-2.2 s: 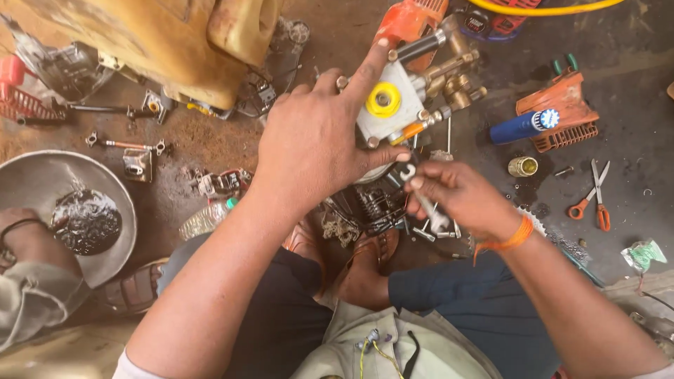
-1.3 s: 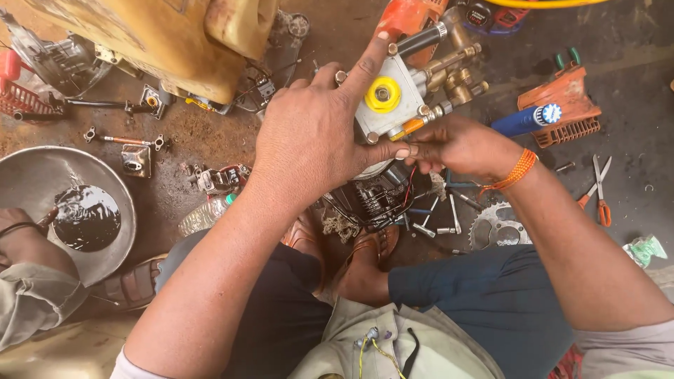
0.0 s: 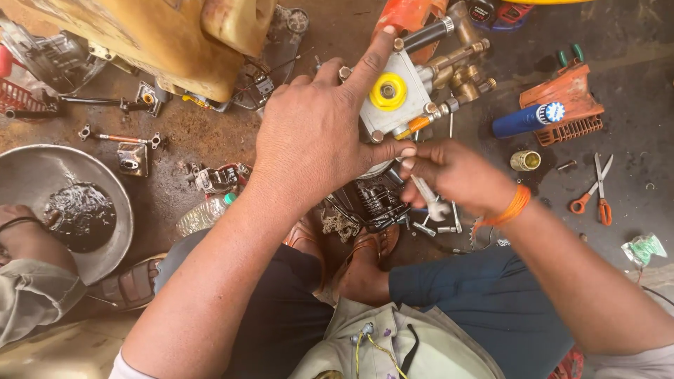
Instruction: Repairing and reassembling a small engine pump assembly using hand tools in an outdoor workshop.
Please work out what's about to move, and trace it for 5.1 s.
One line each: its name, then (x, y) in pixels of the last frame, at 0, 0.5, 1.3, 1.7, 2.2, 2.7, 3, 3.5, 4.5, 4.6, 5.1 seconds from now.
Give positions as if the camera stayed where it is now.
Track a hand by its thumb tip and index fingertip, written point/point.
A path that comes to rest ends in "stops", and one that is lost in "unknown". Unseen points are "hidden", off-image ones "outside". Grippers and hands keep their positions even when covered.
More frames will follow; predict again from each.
silver open-ended wrench: (424, 191) (429, 188) (437, 185) (497, 214) (401, 276) (411, 260) (404, 241) (427, 156) (416, 158) (408, 158) (401, 163)
engine pump assembly with yellow cap: (391, 126) (389, 125) (385, 126) (378, 129) (377, 129) (366, 130) (371, 126) (385, 127) (385, 132) (379, 129) (378, 133)
left hand: (404, 158)/(383, 24) (405, 157)/(381, 22) (388, 147)/(366, 18) (372, 146)/(352, 19) (376, 149)/(347, 24) (362, 147)/(335, 28) (373, 151)/(350, 23) (396, 156)/(372, 20) (396, 159)/(373, 25) (394, 159)/(371, 23) (378, 152)/(359, 26)
right hand: (406, 165)/(406, 183) (414, 141)/(415, 134) (413, 195)/(404, 191) (485, 249)/(475, 227) (406, 281)/(410, 274) (406, 266)/(410, 259) (408, 250)/(410, 233) (434, 160)/(429, 162) (420, 153)/(414, 168) (413, 158)/(412, 169) (412, 159)/(403, 156)

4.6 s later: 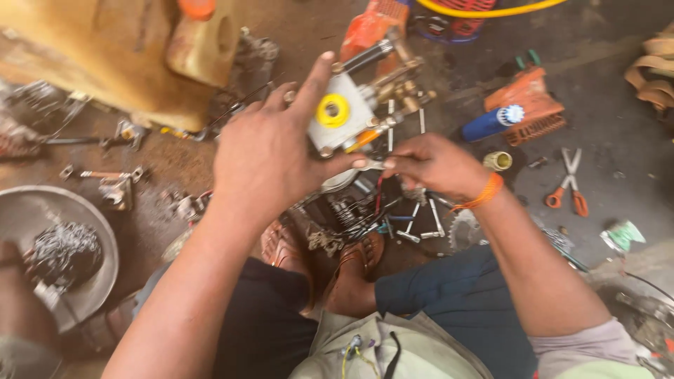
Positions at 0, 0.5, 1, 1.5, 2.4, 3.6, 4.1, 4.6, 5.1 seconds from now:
silver open-ended wrench: (383, 165) (376, 170) (374, 180) (385, 158) (383, 171) (377, 170) (365, 164) (354, 158) (356, 149)
engine pump assembly with yellow cap: (343, 142) (345, 146) (339, 148) (345, 137) (342, 143) (336, 148) (330, 156) (327, 157) (324, 152)
left hand: (362, 168)/(322, 48) (348, 163)/(315, 50) (342, 169)/(304, 58) (362, 163)/(325, 43) (361, 168)/(325, 43) (361, 149)/(298, 46) (346, 162)/(288, 58) (339, 160)/(276, 68) (329, 144)/(276, 66)
right hand: (388, 165)/(389, 175) (386, 166)/(378, 164) (373, 189)/(359, 157) (387, 165)/(372, 152) (384, 173)/(372, 178) (370, 168)/(369, 161) (365, 174)/(352, 153) (349, 178)/(344, 149) (347, 176)/(344, 145)

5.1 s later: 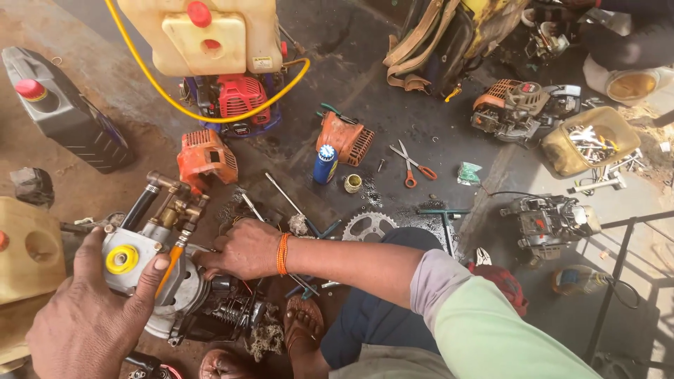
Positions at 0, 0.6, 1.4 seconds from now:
silver open-ended wrench: (205, 253) (225, 235) (250, 212)
left hand: (162, 263)/(86, 235) (158, 251)/(81, 239) (161, 267)/(71, 245)
right hand: (209, 278)/(195, 256) (207, 272)/(193, 258) (242, 225)/(235, 204)

